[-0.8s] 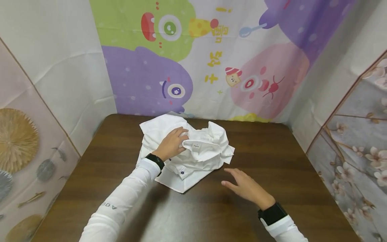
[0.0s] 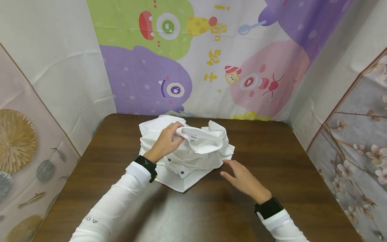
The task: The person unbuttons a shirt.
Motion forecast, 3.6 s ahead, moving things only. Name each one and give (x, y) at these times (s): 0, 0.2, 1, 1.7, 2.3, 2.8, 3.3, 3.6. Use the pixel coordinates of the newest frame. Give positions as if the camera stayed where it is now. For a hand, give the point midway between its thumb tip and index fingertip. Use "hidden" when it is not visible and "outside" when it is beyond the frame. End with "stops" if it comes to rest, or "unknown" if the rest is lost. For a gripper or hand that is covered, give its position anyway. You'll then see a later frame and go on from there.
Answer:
white button-up shirt: (187, 154) (187, 154) (182, 163) (185, 167) (187, 168) (188, 169) (193, 170) hidden
left hand: (183, 132) (184, 132) (174, 141) (164, 132) (158, 128) (168, 131) (166, 173) unknown
right hand: (219, 165) (222, 156) (208, 152) (224, 162) unknown

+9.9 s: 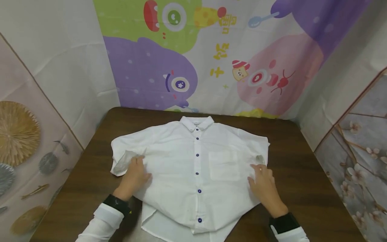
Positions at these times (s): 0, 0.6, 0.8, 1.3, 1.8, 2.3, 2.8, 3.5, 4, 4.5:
white button-up shirt: (197, 174) (194, 169) (193, 165) (194, 165) (194, 166) (193, 166) (193, 166) (194, 170) stops
left hand: (150, 166) (169, 166) (167, 161) (147, 179) (153, 189) (158, 186) (155, 189) (137, 206) (154, 204) (148, 212)
right hand: (244, 171) (217, 176) (219, 170) (249, 179) (244, 170) (244, 158) (238, 168) (252, 168) (229, 191) (220, 189)

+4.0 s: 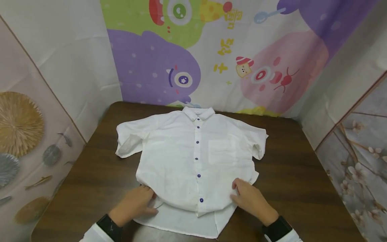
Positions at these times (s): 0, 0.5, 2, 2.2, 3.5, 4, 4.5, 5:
left hand: (156, 198) (151, 206) unknown
right hand: (230, 187) (221, 185) unknown

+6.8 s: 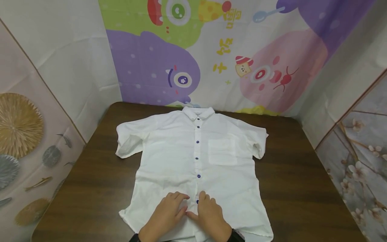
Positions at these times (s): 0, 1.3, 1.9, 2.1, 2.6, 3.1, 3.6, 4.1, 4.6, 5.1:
left hand: (186, 198) (196, 184) (203, 163) (204, 162) (203, 162) (207, 166) (205, 165) (200, 166) (191, 175) (191, 187)
right hand: (193, 203) (203, 184) (206, 163) (206, 160) (206, 159) (206, 161) (207, 161) (213, 162) (215, 178) (208, 181)

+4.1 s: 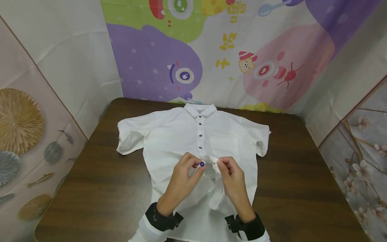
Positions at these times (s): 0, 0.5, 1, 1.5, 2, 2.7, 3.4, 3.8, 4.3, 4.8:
left hand: (202, 164) (193, 173) (193, 185) (193, 191) (196, 193) (197, 166) (205, 152) (204, 152) (203, 153) (203, 156)
right hand: (215, 160) (217, 176) (209, 179) (198, 173) (202, 168) (205, 155) (207, 150) (206, 150) (206, 150) (206, 154)

